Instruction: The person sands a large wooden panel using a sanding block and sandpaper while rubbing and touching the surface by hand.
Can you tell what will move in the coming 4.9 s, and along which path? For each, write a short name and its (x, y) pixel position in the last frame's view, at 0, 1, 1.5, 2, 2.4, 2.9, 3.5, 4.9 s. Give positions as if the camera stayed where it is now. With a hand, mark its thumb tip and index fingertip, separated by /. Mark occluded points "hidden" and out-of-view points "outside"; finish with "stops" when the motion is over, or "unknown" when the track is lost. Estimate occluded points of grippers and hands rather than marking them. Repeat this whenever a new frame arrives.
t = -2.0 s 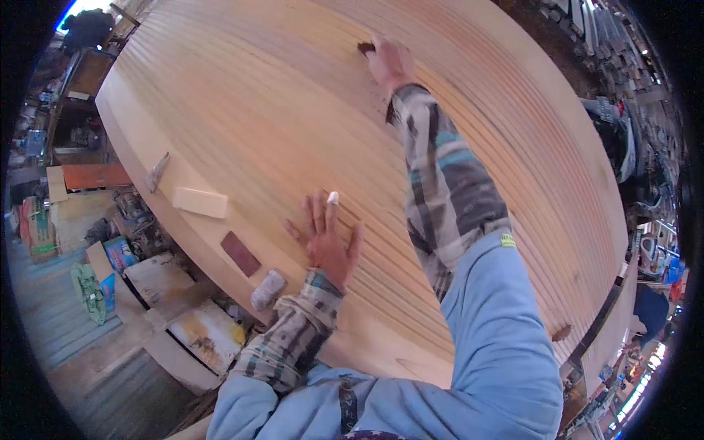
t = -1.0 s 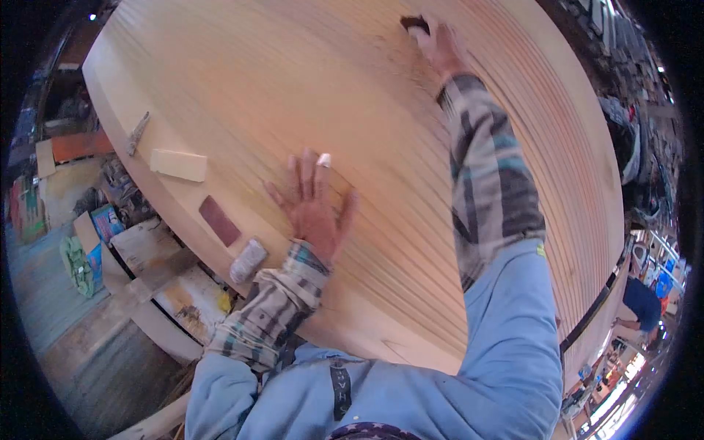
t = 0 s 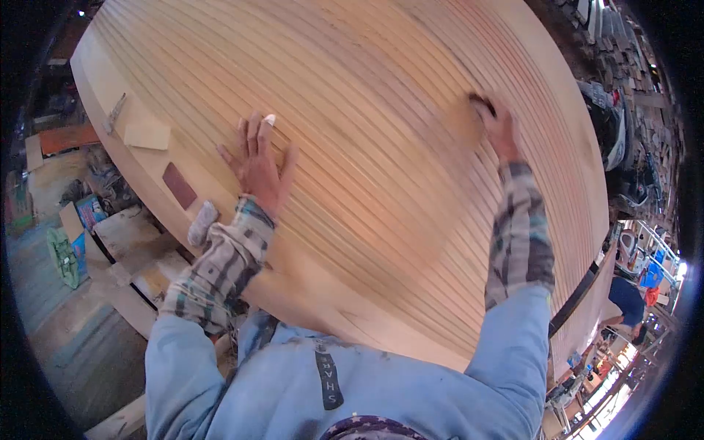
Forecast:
worn folded maroon sandpaper: (481, 102) (519, 262) (368, 211) stops
flat rectangular maroon sandpaper: (179, 186) (179, 186) (179, 186) (182, 175) (299, 296) (464, 255) (540, 207) (459, 62)
left hand: (288, 147)/(268, 117) (286, 150)/(263, 121) (224, 188)/(223, 154) (172, 179)/(169, 149) (274, 299)/(284, 244) (262, 79)/(247, 51) (263, 66)/(248, 41) (258, 73)/(245, 46)
right hand: (476, 104)/(477, 96) (525, 260)/(527, 252) (363, 336)/(371, 319) (342, 350)/(353, 336) (296, 322)/(306, 290) (462, 254)/(460, 246) (540, 208)/(543, 204) (456, 64)/(460, 57)

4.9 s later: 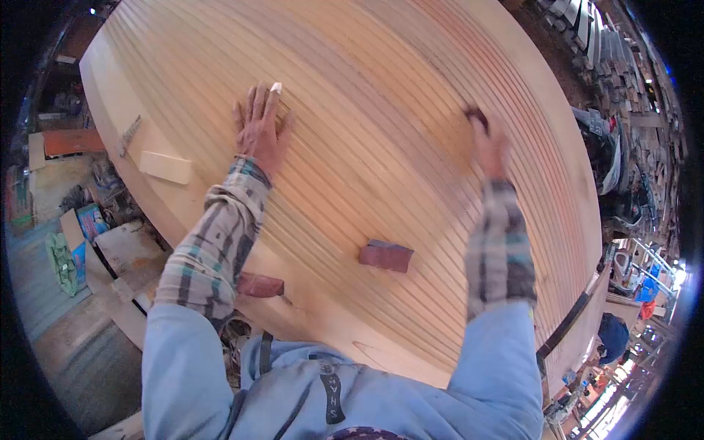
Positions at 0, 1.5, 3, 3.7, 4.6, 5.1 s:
flat rectangular maroon sandpaper: (476, 117) (498, 155) (423, 64) (472, 132) (364, 29) (516, 196)
left hand: (288, 117)/(275, 87) (279, 17)/outside (275, 12)/outside stops
right hand: (473, 120)/(477, 111) (487, 145)/(487, 139) (421, 62)/(421, 56) (468, 130)/(471, 128) (369, 34)/(373, 34) (503, 187)/(504, 184)

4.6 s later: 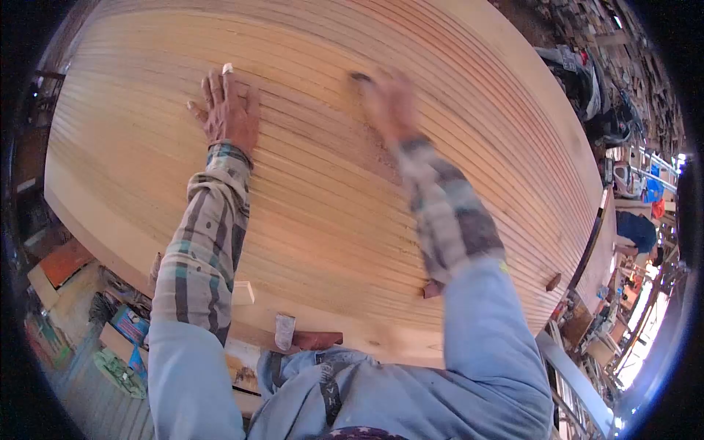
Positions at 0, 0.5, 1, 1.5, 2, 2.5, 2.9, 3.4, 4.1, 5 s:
flat rectangular maroon sandpaper: (362, 79) (529, 199) (441, 124) (266, 37) (492, 165) (199, 19) (378, 86) (248, 33) (214, 25) (345, 53)
left hand: (252, 89)/(225, 65) (250, 89)/(227, 65) (253, 88)/(226, 66) (252, 86)/(216, 66) (249, 88)/(216, 68) (235, 95)/(202, 74) (115, 90)/(101, 79) (118, 92)/(105, 77) stops
right hand: (372, 88)/(374, 84) (517, 194)/(517, 189) (440, 127)/(438, 119) (277, 43)/(283, 36) (483, 154)/(480, 149) (209, 26)/(217, 18) (374, 84)/(372, 77) (251, 38)/(254, 32) (215, 30)/(217, 26) (338, 51)/(343, 46)

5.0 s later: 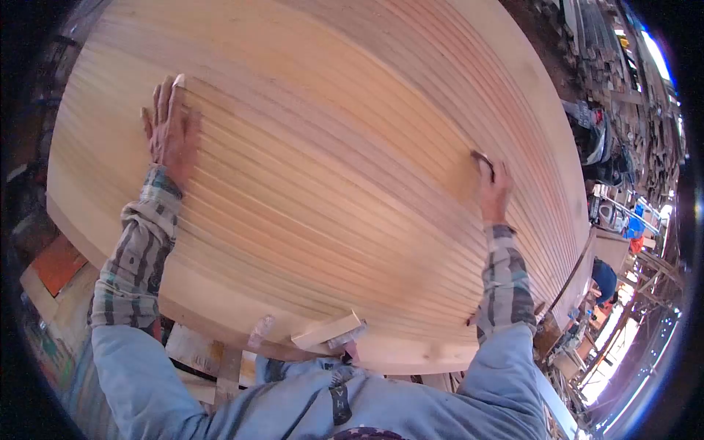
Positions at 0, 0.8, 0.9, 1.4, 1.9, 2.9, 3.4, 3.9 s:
flat rectangular maroon sandpaper: (483, 162) (392, 78) (284, 11) (483, 166) (456, 142) (534, 251) (545, 269) (497, 220)
right hand: (479, 158)/(481, 151) (397, 87)/(398, 75) (300, 23)/(303, 15) (468, 163)/(468, 148) (460, 152)/(461, 143) (536, 250)/(538, 247) (539, 265)/(542, 262) (504, 225)/(504, 221)

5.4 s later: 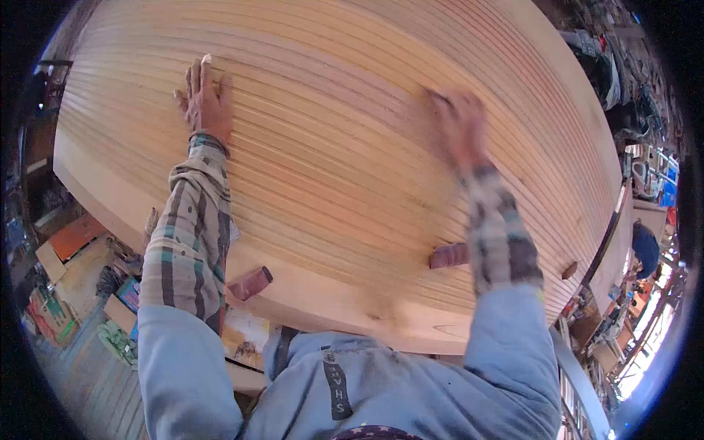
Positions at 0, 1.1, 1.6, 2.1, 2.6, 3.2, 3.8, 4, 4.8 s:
flat rectangular maroon sandpaper: (439, 98) (285, 24) (431, 89) (328, 35) (213, 8) (396, 70) (515, 173) (492, 146) (558, 216)
left hand: (226, 76)/(206, 57) (230, 76)/(206, 59) (228, 78)/(206, 59) (229, 77)/(205, 59) (230, 77)/(205, 59) (232, 76)/(212, 56) (225, 75)/(209, 56) (216, 75)/(202, 56) (291, 108)/(266, 85)
right hand: (437, 102)/(436, 91) (293, 29)/(295, 22) (417, 82)/(415, 72) (323, 40)/(323, 29) (232, 10)/(232, 6) (412, 80)/(413, 74) (523, 179)/(523, 175) (506, 160)/(505, 153) (551, 216)/(556, 209)

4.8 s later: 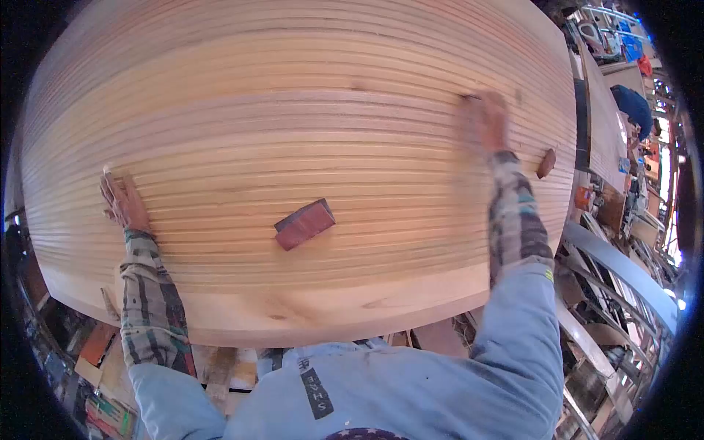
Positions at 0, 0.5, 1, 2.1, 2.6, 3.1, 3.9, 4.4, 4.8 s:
flat rectangular maroon sandpaper: (470, 101) (301, 80) (270, 83) (461, 107) (245, 97) (152, 124) (216, 121) (250, 117) (467, 121)
right hand: (458, 106)/(461, 94) (318, 80)/(316, 76) (299, 81)/(299, 79) (451, 108)/(452, 101) (248, 93)/(250, 93) (175, 119)/(170, 115) (229, 118)/(225, 111) (278, 113)/(275, 108) (456, 119)/(458, 116)

